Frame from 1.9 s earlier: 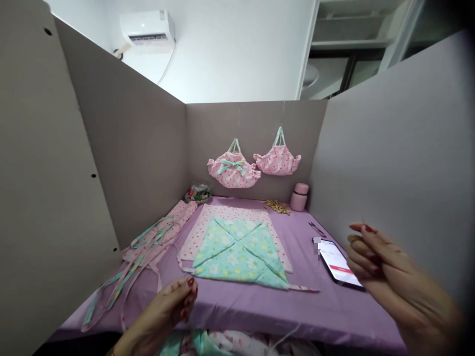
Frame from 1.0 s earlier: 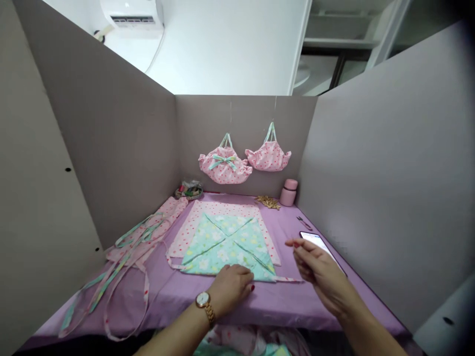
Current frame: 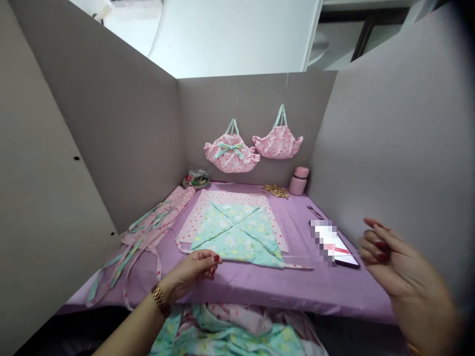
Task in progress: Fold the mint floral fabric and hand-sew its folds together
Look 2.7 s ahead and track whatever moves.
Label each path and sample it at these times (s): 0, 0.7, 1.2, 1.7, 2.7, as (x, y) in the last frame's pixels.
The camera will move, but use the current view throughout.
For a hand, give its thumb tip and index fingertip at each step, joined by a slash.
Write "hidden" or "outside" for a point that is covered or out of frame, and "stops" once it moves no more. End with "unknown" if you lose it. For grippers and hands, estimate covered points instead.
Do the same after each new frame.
white sewing thread: (297, 257) (290, 261) (238, 284) (243, 293) (329, 153)
left hand: (221, 258)/(221, 263) (185, 259)/(186, 262) (235, 275)/(235, 288) (231, 276)/(232, 286) (279, 194)/(285, 196)
right hand: (365, 226)/(366, 224) (375, 238)/(376, 234) (236, 279)/(237, 290) (240, 283)/(241, 287) (360, 84)/(362, 86)

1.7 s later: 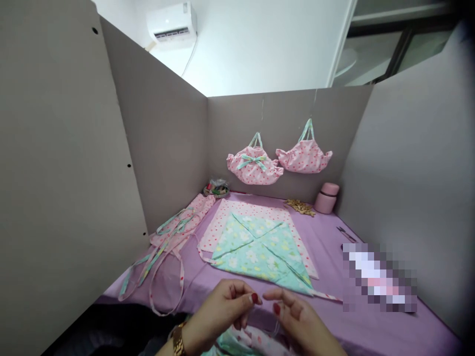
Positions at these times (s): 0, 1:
white sewing thread: (273, 314) (369, 171)
left hand: (260, 293)/(260, 304) (308, 210)/(314, 213)
right hand: (271, 302)/(269, 307) (409, 100)/(410, 100)

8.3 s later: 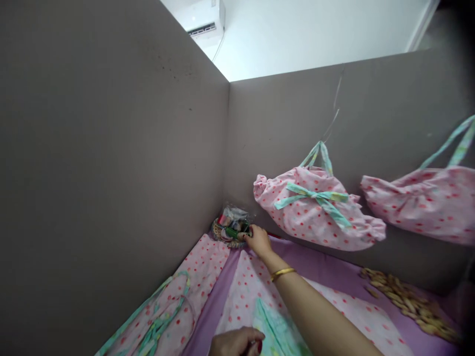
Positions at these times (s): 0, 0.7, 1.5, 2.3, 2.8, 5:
olive green thread spool: (243, 235) (423, 339) hidden outside stops
right hand: (244, 231)/(247, 227) outside/(432, 342) unknown

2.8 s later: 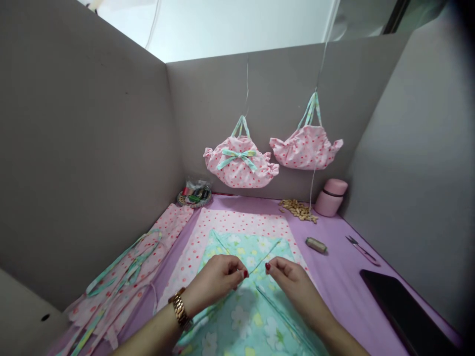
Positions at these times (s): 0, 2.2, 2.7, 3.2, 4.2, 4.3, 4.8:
left hand: (247, 273)/(247, 282) (262, 178)/(263, 170) (262, 170)/(265, 171) (275, 219)/(271, 226) (261, 260)/(256, 269) (262, 259)/(256, 268) (252, 251)/(248, 270)

